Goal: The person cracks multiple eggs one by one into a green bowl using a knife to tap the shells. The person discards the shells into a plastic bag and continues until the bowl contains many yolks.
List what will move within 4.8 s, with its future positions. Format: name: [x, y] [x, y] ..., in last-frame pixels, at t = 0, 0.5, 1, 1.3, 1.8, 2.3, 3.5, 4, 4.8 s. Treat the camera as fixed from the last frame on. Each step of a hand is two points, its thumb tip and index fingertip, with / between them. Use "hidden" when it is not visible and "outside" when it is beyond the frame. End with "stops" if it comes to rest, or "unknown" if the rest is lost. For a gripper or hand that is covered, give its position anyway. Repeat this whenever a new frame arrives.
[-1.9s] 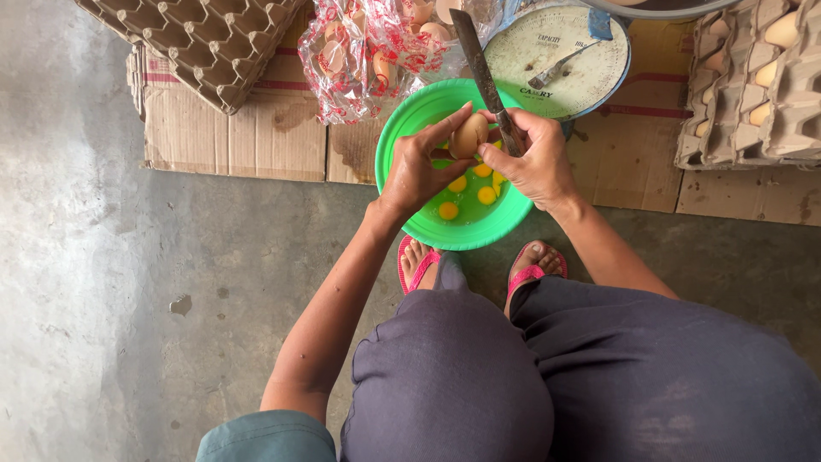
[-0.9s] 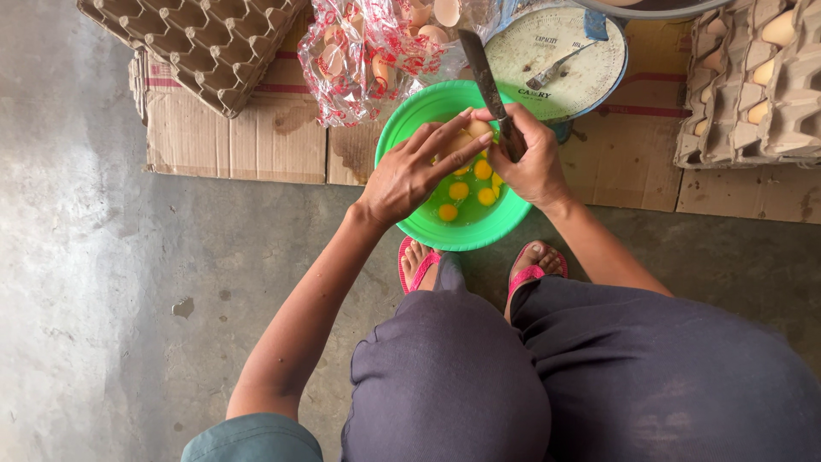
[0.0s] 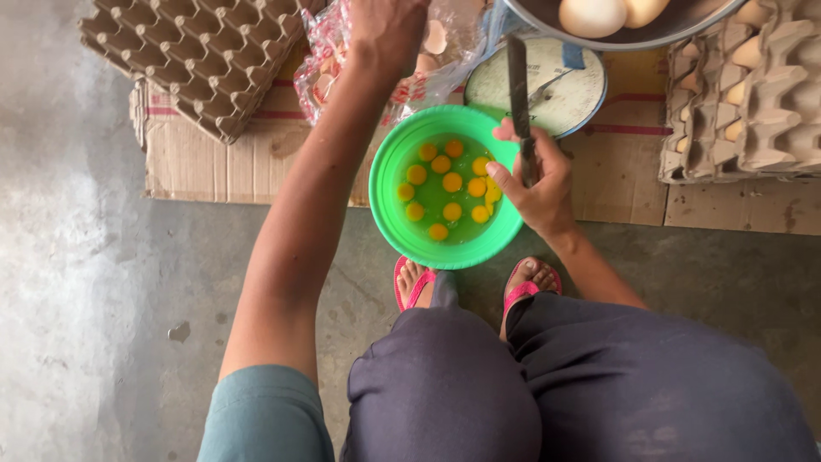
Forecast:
knife with dark blade: [521, 113] [518, 121] [518, 111] [487, 92] [488, 91] [467, 109] [457, 130] [466, 123] [533, 102]
brown egg: hidden hidden hidden [437, 113] [450, 132] [452, 154] [440, 161] [422, 168] hidden
right hand: [493, 166]/[506, 128] [494, 173]/[507, 134] [509, 151]/[510, 129] [505, 149]/[512, 104] [487, 144]/[509, 90] [465, 168]/[466, 136] [472, 176]/[460, 148] [471, 172]/[472, 144] [510, 168]/[523, 121]

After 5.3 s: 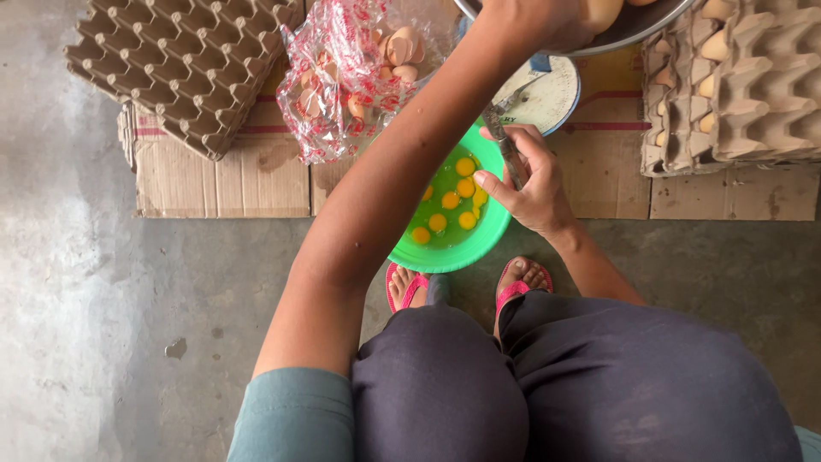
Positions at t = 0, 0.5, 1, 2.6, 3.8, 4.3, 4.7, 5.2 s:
knife with dark blade: [503, 139] [494, 111] hidden [457, 122] [544, 108] [548, 105] [541, 99] [474, 97]
white egg: [505, 70] [464, 100] [431, 124] [444, 160] hidden hidden [453, 36] [453, 36]
right hand: [480, 176]/[488, 133] [495, 149]/[494, 125] [471, 162]/[460, 122] [461, 171]/[454, 142] [511, 153]/[520, 134] [515, 156]/[526, 137] [526, 143]/[525, 125] [489, 158]/[485, 117]

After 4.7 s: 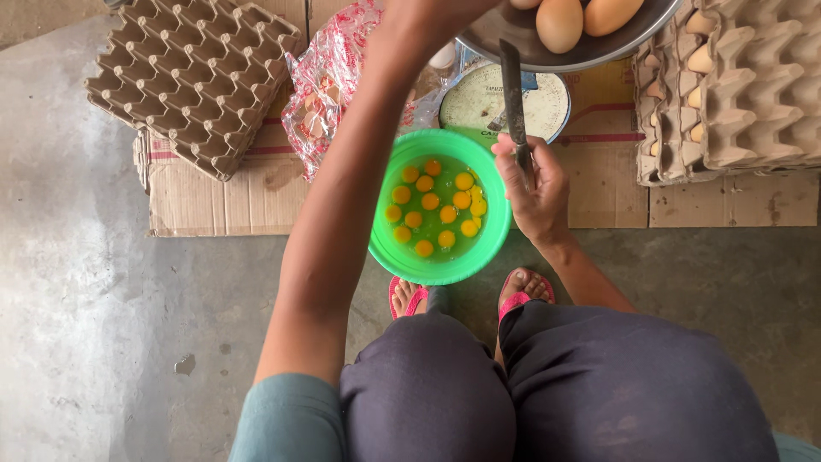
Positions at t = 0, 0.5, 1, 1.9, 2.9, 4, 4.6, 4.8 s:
knife with dark blade: [516, 115] [446, 119] [435, 135] [434, 153] [480, 148] [490, 143] [413, 160] [436, 144]
brown egg: hidden [416, 137] [430, 169] [425, 181] [409, 70] [414, 91] stops
right hand: [504, 159]/[503, 141] [466, 176]/[458, 138] [433, 187]/[439, 149] [445, 199]/[438, 167] [467, 192]/[480, 174] [500, 176]/[498, 156] [444, 199]/[431, 164] [458, 188]/[459, 140]

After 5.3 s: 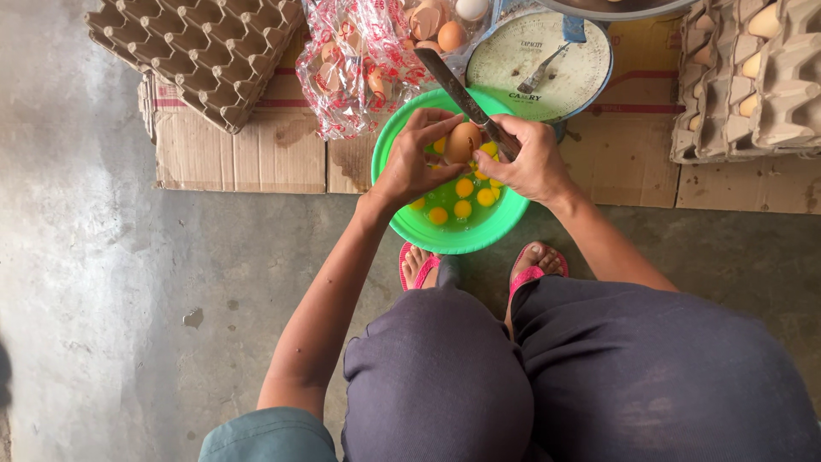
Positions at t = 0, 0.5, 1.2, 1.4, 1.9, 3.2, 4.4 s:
knife with dark blade: [467, 103] [483, 102] [501, 99] [559, 76] [621, 88] [573, 111] outside
clear plastic bag with red print: [377, 62] [377, 62] [377, 62] [377, 62] [377, 62] [381, 35] [350, 35]
brown egg: [463, 141] [462, 142] [462, 146] [467, 70] hidden hidden hidden
left hand: [464, 170]/[465, 115] [456, 173]/[471, 114] [472, 175]/[473, 103] [481, 97]/[471, 26] outside outside [322, 57]/[324, 45]
right hand: [477, 157]/[479, 132] [490, 152]/[483, 117] [488, 151]/[495, 116] [522, 132]/[538, 92] [572, 138]/[593, 102] [536, 157]/[554, 120] [436, 20]/[426, 4]

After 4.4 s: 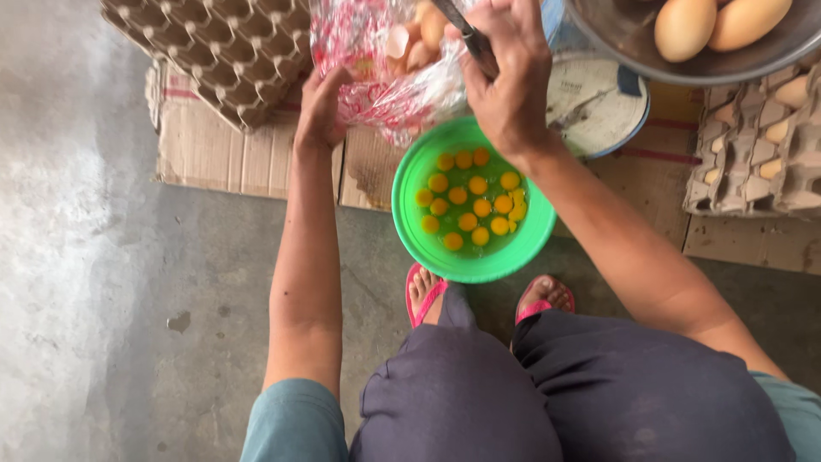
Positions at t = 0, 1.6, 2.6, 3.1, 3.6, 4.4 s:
knife with dark blade: [464, 28] [515, 161] [478, 167] [496, 137] [501, 133] [512, 146]
clear plastic bag with red print: [391, 64] [431, 93] stops
brown egg: hidden [479, 29] [468, 170] [479, 182] [483, 183] [472, 176]
left hand: [345, 72]/[346, 59] [486, 32]/outside [464, 185]/[463, 156] [480, 209]/[480, 160] [480, 213]/[484, 153] [461, 186]/[469, 169]
right hand: [476, 56]/[469, 40] [532, 197]/[534, 165] [504, 206]/[495, 172] [491, 191]/[494, 166] [499, 188]/[492, 166] [514, 178]/[515, 172]

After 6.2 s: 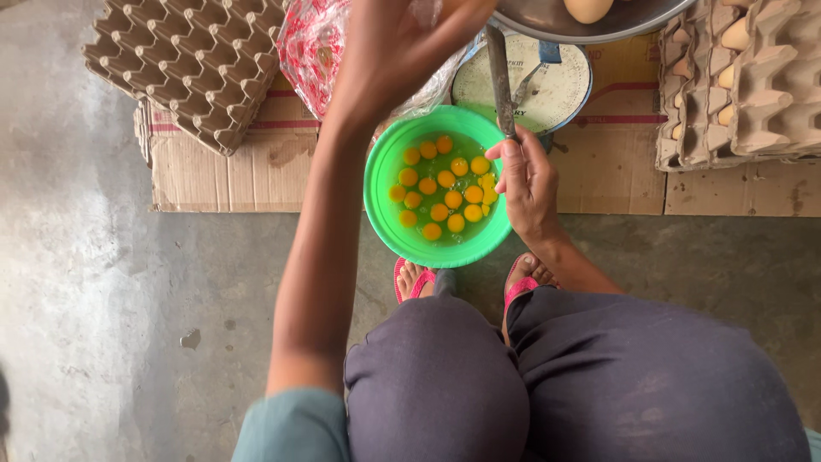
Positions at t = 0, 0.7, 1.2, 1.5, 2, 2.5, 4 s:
knife with dark blade: [503, 96] [452, 94] [453, 111] [450, 116] [456, 114] [465, 124] [519, 92]
light brown egg: hidden [435, 130] [445, 153] [446, 155] [451, 156] [454, 151] hidden
left hand: [485, 6]/outside [431, 149]/[431, 108] [446, 183]/[441, 121] [447, 186]/[440, 123] [440, 188]/[448, 124] [433, 188]/[465, 150] [480, 38]/outside
right hand: [508, 142]/[497, 122] [479, 142]/[479, 92] [460, 169]/[460, 138] [460, 169]/[464, 146] [469, 162]/[466, 131] [468, 151]/[469, 133] [518, 135]/[527, 99]

